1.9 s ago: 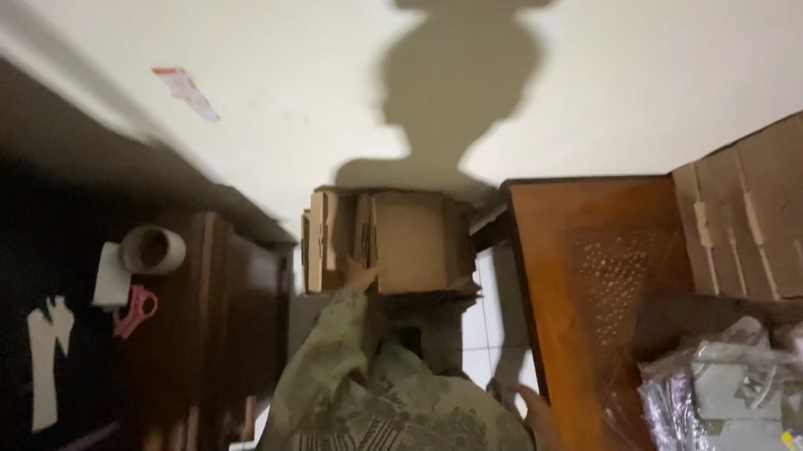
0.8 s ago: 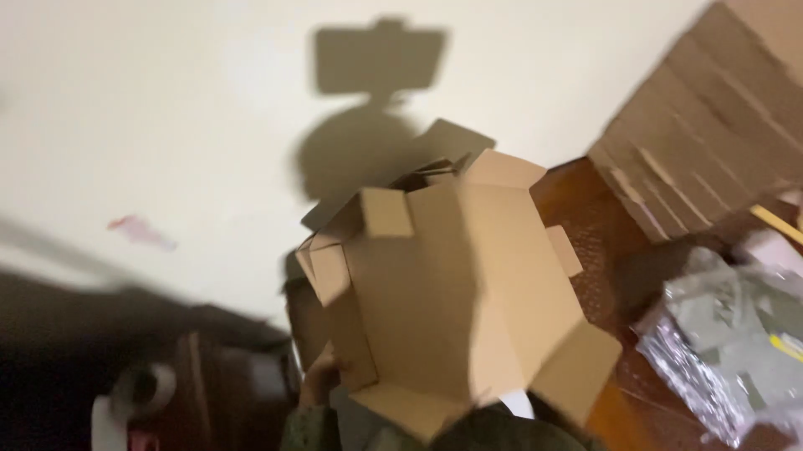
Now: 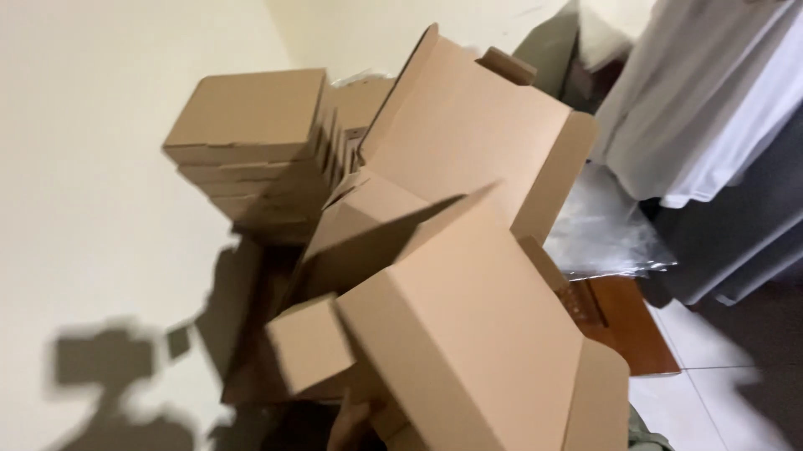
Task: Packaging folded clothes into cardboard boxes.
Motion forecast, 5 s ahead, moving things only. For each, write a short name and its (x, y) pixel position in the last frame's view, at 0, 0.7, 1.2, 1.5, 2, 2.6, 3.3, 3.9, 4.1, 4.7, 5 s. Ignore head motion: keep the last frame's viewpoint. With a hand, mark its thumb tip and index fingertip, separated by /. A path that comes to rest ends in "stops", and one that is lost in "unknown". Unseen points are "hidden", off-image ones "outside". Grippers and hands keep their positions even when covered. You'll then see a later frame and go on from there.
cardboard mailer box: (464, 345) (575, 311) (604, 304) (582, 292) (540, 281) stops
cardboard mailer box: (370, 244) (551, 226) (660, 167) stops
cardboard mailer box: hidden (471, 324) (493, 335) hidden hidden hidden hidden hidden hidden hidden hidden
green patterned shirt in plastic bag: (427, 240) (427, 240) (427, 240) (427, 240) (427, 240) (429, 255) (410, 256) (503, 259) (542, 263) (549, 266) (555, 258)
left hand: (377, 426)/(375, 401) (519, 345)/(510, 344) (567, 368)/(568, 380) (572, 362)/(572, 369) (494, 347)/(496, 341) (387, 271)/(363, 259) (393, 269)/(396, 262) (469, 270)/(469, 249) (521, 271)/(521, 259) (512, 290)/(494, 255) (543, 275)/(514, 238)
right hand: (554, 364)/(533, 356) (682, 314)/(650, 308) (746, 289)/(696, 282) (681, 268)/(676, 259) (611, 258)/(626, 249) (607, 304)/(610, 281) (490, 261)/(490, 244) (547, 274)/(548, 265) (579, 282)/(585, 277) (593, 286)/(603, 262) (561, 234)/(572, 211)

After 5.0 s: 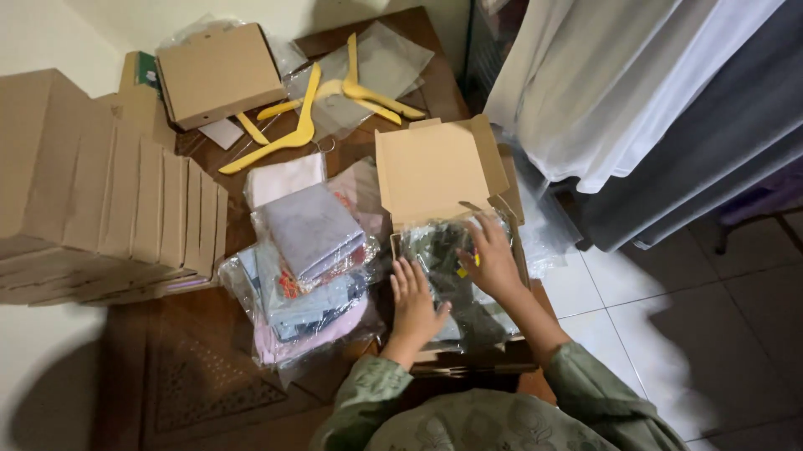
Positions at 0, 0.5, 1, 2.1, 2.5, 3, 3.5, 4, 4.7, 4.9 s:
cardboard mailer box: (459, 291) (459, 291) (458, 295) (460, 305) (459, 305) (462, 298) (461, 294) (464, 296) (463, 300) (417, 277)
green patterned shirt in plastic bag: (457, 283) (457, 282) (457, 285) (458, 296) (456, 301) (456, 320) (451, 334) hidden hidden hidden
left hand: (447, 297)/(411, 258) (455, 316)/(423, 279) (451, 319)/(423, 280) (402, 275)/(375, 251) (383, 244)/(394, 234) (402, 256)/(400, 239) (417, 265)/(408, 246) (407, 268)/(403, 251) (393, 285)/(386, 263) (327, 274)/(327, 254)
right hand: (463, 250)/(472, 221) (475, 225)/(479, 202) (487, 211)/(496, 202) (493, 231)/(490, 228) (507, 229)/(501, 231) (492, 255)/(500, 228) (490, 246)/(500, 228) (503, 263)/(506, 244) (518, 257)/(495, 256) (476, 232)/(459, 225)

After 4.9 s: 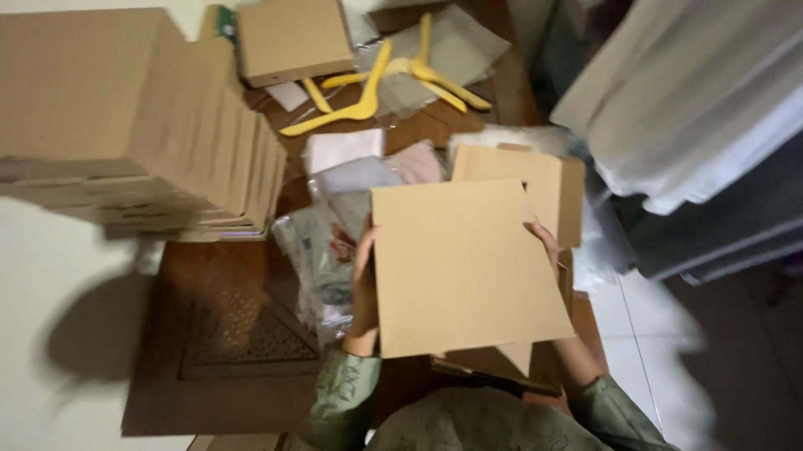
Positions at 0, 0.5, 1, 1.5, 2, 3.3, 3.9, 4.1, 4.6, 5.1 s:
cardboard mailer box: (464, 268) (319, 229) (322, 225) (324, 224) (317, 227) (315, 238) stops
green patterned shirt in plastic bag: hidden (324, 273) (300, 278) (298, 286) (301, 288) hidden hidden hidden hidden hidden
left hand: (386, 250)/(388, 230) (274, 236)/(258, 218) (282, 232)/(265, 215) (272, 233)/(267, 220) (256, 228)/(268, 217) (294, 316)/(262, 262) (295, 309)/(264, 264) (302, 308)/(285, 274) (311, 309)/(313, 297) (309, 310)/(309, 298)
right hand: (539, 232)/(519, 222) (367, 228)/(368, 183) (357, 280)/(347, 265) (357, 259)/(351, 245) (386, 280)/(396, 265) (351, 300)/(360, 269) (351, 296)/(360, 266) (348, 298)/(356, 269) (356, 294)/(348, 286) (345, 296)/(343, 296)

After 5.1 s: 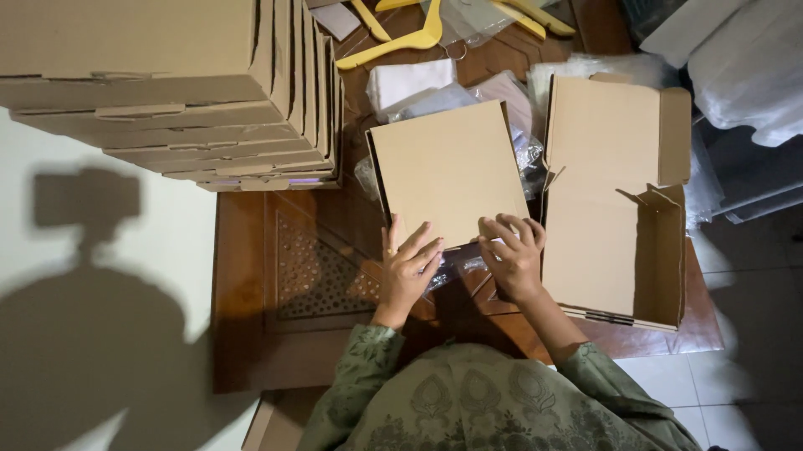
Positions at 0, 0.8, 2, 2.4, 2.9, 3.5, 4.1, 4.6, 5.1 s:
cardboard mailer box: (448, 177) (456, 185) (408, 239) (323, 252) (277, 258) (247, 234) (256, 238) stops
folded lavender cloth in plastic bag: (430, 101) (430, 101) (430, 101) (430, 101) (430, 101) (430, 101) (430, 101) (486, 133) (457, 186)
left hand: (441, 256)/(443, 244) (421, 238)/(390, 199) (368, 293)/(341, 258) (276, 327)/(245, 293) (339, 301)/(286, 317) (295, 283)/(266, 291) (397, 293)/(355, 270) (422, 312)/(407, 282) (412, 301)/(397, 273)
right hand: (483, 242)/(484, 241) (478, 181)/(527, 127) (471, 273)/(484, 227) (391, 294)/(391, 246) (385, 306)/(379, 281) (410, 304)/(405, 291) (470, 214)/(477, 184) (506, 151)/(516, 152) (494, 217)/(511, 225)

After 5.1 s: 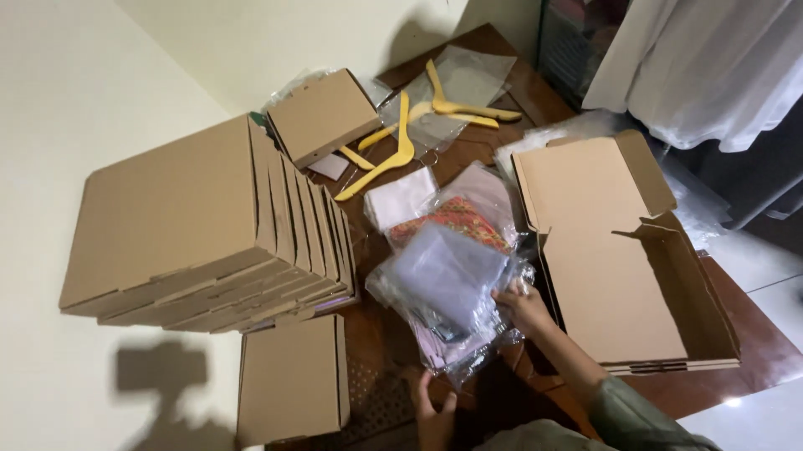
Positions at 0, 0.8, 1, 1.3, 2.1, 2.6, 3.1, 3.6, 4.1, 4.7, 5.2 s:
cardboard mailer box: (631, 298) (631, 298) (631, 298) (631, 298) (647, 283) (640, 284) (648, 279) (666, 268) (661, 272) (650, 272) (634, 283)
folded lavender cloth in plastic bag: (445, 276) (506, 316) (563, 300) (609, 300) (622, 308) (622, 308) (622, 308) (622, 308) (621, 304) (611, 300) (603, 307)
left hand: (451, 395)/(428, 370) (441, 375)/(447, 361) (501, 352)/(501, 340) (580, 345)/(566, 331) (574, 331)/(556, 315) (556, 262)/(540, 231) (559, 257)/(572, 238) (564, 255)/(549, 235) (529, 255)/(527, 240) (522, 256)/(527, 245) (519, 273)/(515, 270)
right hand: (497, 290)/(515, 293) (569, 307)/(580, 300) (630, 296)/(643, 286) (663, 287)/(654, 274) (645, 224)/(651, 221) (630, 246)/(650, 225) (627, 235)/(637, 223) (652, 232)/(634, 215) (701, 201)/(670, 200) (691, 233)/(668, 227) (669, 244)/(660, 232)

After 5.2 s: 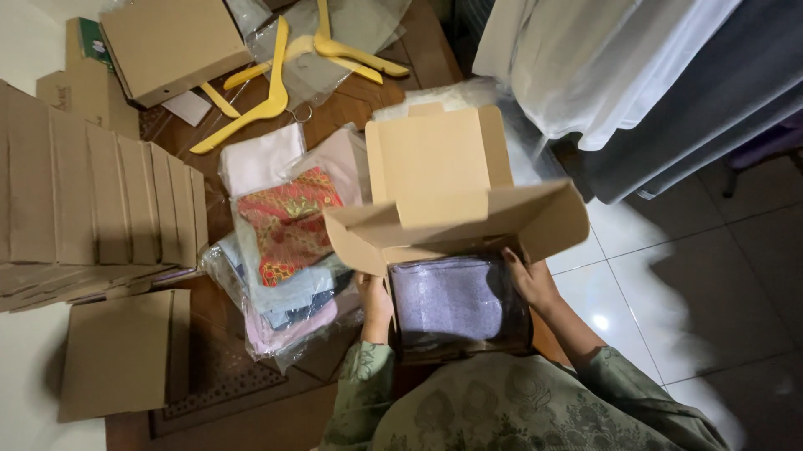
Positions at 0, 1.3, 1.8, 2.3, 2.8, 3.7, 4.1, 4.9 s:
cardboard mailer box: (458, 298) (459, 287) (470, 287) (333, 246) (296, 273) (313, 275) (317, 272) (321, 280)
folded lavender cloth in plastic bag: (454, 302) (455, 329) (459, 341) (313, 325) hidden hidden hidden hidden
left hand: (378, 263)/(378, 258) (407, 284)/(394, 263) (410, 306)/(401, 282) (260, 285)/(252, 268) (283, 342)/(229, 325) (284, 339)/(250, 316) (276, 343)/(258, 313) (291, 344)/(268, 316)
right hand: (510, 253)/(507, 237) (503, 269)/(511, 230) (515, 270)/(513, 246) (369, 237)/(370, 188) (374, 309)/(349, 281) (359, 335)/(344, 311) (361, 316)/(350, 304) (333, 242)/(344, 203)

